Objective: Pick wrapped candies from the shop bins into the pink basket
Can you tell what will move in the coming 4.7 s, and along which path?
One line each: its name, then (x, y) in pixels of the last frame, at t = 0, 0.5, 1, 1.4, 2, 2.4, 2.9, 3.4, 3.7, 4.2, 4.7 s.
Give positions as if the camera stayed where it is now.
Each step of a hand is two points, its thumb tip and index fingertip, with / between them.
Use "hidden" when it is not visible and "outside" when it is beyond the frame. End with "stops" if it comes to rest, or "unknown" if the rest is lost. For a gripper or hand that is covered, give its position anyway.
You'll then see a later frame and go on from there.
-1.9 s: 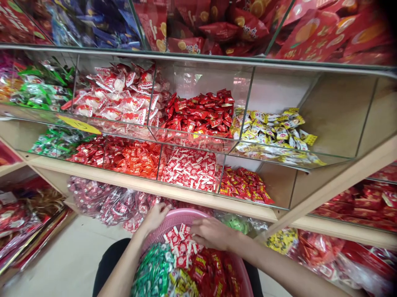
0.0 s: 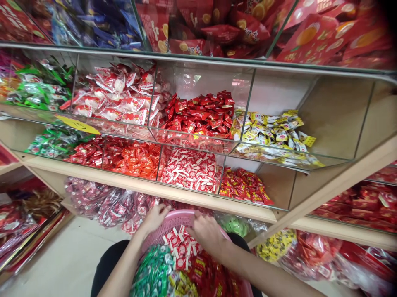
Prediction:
handful of red-and-white wrapped candies: hidden (197, 165) (196, 169) (187, 219) (193, 228) hidden hidden hidden hidden hidden hidden
handful of red-and-white wrapped candies: hidden hidden hidden hidden hidden hidden hidden (194, 164) (196, 168) (199, 223) hidden
right hand: (190, 227)/(191, 224) (189, 180)/(192, 174) (193, 172)/(193, 175) (186, 216)/(183, 214) (193, 227)/(191, 224) (195, 229)/(192, 227) (186, 185)/(183, 184) (187, 173)/(189, 169) (192, 170)/(192, 171) (201, 220)/(200, 227) (198, 234)/(195, 236)

